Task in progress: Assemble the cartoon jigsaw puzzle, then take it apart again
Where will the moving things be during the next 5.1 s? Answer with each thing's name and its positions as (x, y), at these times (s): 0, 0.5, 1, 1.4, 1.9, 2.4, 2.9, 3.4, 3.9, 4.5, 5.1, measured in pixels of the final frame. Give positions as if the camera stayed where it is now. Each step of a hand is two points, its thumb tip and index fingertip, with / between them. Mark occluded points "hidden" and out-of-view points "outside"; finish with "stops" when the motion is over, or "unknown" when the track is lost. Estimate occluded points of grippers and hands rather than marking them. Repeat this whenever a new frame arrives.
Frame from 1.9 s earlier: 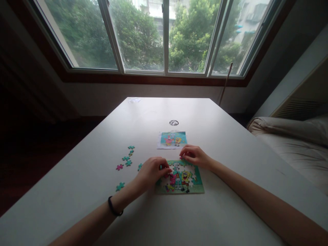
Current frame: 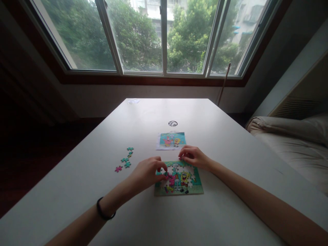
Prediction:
left hand: (166, 177)/(167, 173) (166, 174)/(167, 171) (164, 176)/(165, 170) (156, 180)/(155, 175) (156, 182)/(155, 176) (155, 182)/(155, 176) (155, 182)/(155, 176) (160, 178)/(163, 175) stops
right hand: (182, 159)/(180, 159) (182, 159)/(180, 159) (182, 158)/(180, 159) (183, 159)/(179, 160) (175, 174)/(172, 173) (175, 177)/(171, 176) (173, 181)/(169, 180) (175, 180)/(167, 180) (175, 180)/(168, 180) (176, 180)/(168, 180) (176, 183)/(167, 181)

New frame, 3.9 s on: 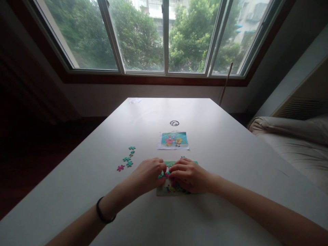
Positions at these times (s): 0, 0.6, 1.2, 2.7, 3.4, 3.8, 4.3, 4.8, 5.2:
left hand: (162, 178)/(164, 175) (162, 178)/(165, 175) (161, 178)/(164, 177) (159, 181)/(165, 184) (159, 187)/(167, 184) (159, 188)/(169, 182) (134, 164)/(136, 165) (119, 168)/(121, 167) (118, 171)/(121, 168)
right hand: (178, 179)/(171, 179) (178, 180)/(170, 180) (179, 183)/(169, 181) (180, 178)/(172, 177) (179, 178)/(172, 178) (179, 179)/(171, 178) (178, 174)/(171, 165) (188, 146)/(185, 144) (188, 147)/(184, 144)

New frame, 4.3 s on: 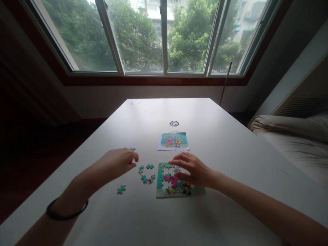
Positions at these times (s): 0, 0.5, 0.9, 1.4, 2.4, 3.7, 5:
pink puzzle piece: (121, 169) (122, 168) (121, 170) (143, 167) (162, 177) (169, 181) (171, 183)
left hand: (134, 166)/(136, 166) (119, 170)/(121, 168) (118, 172)/(121, 169) (143, 172)/(144, 173) (166, 177)/(162, 176) (170, 182)/(168, 182) (160, 185)/(170, 191)
right hand: (177, 175)/(171, 166) (188, 147)/(184, 144) (187, 147)/(184, 145) (187, 149)/(183, 146) (185, 150)/(183, 147) (185, 151)/(183, 153) (185, 152)/(183, 153)

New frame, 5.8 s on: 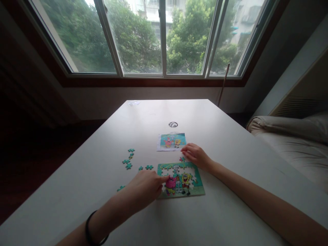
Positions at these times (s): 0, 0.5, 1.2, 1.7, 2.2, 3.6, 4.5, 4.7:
teal puzzle piece with pink tip: (151, 180) (151, 180) (151, 180) (152, 177) (165, 168) (171, 172) (173, 174) (173, 174)
left hand: (159, 185)/(170, 180) (127, 168)/(130, 165) (149, 181)/(152, 179) (149, 177)/(151, 178) (167, 166)/(168, 167) (167, 166)/(172, 166) (145, 164)/(153, 160) (135, 167)/(140, 163)

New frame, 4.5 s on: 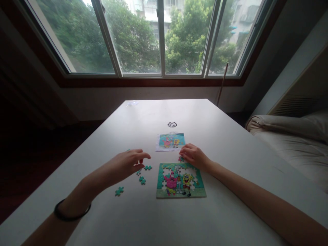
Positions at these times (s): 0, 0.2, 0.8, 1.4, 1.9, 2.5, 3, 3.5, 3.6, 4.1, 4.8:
teal puzzle piece with dark markings: (139, 172) (139, 172) (139, 170) (155, 168) (166, 171) (170, 171) (171, 168) (171, 172) (171, 172) (178, 162) (180, 172)
left hand: (143, 164)/(151, 160) (134, 168)/(139, 164) (136, 172)/(140, 170) (155, 172)/(156, 169) (167, 174)/(167, 168) (169, 174)/(168, 169) (169, 168)/(169, 172) (171, 171)/(169, 174) (171, 171)/(169, 175) (177, 198)/(184, 191) (175, 201)/(182, 184)
right hand: (182, 154)/(181, 156) (182, 154)/(180, 156) (182, 154)/(181, 157) (182, 155)/(181, 157) (176, 163)/(173, 163) (173, 175)/(171, 172) (173, 169)/(172, 166) (172, 175)/(172, 174) (171, 174)/(173, 174) (178, 163)/(175, 159) (180, 170)/(180, 169)

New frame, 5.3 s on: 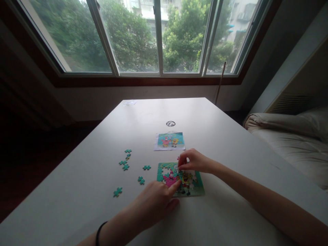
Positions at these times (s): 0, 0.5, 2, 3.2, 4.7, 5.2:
pink and green puzzle piece: hidden hidden (181, 155) (170, 180) (172, 174) (172, 173)
left hand: (174, 200)/(181, 183) (174, 199)/(180, 183) (177, 212)/(182, 198) (181, 219)/(187, 196) stops
right hand: (179, 170)/(179, 168) (179, 167)/(178, 164) (184, 158)/(181, 154) (173, 183)/(168, 181) (172, 174)/(173, 171) (171, 174)/(171, 171)

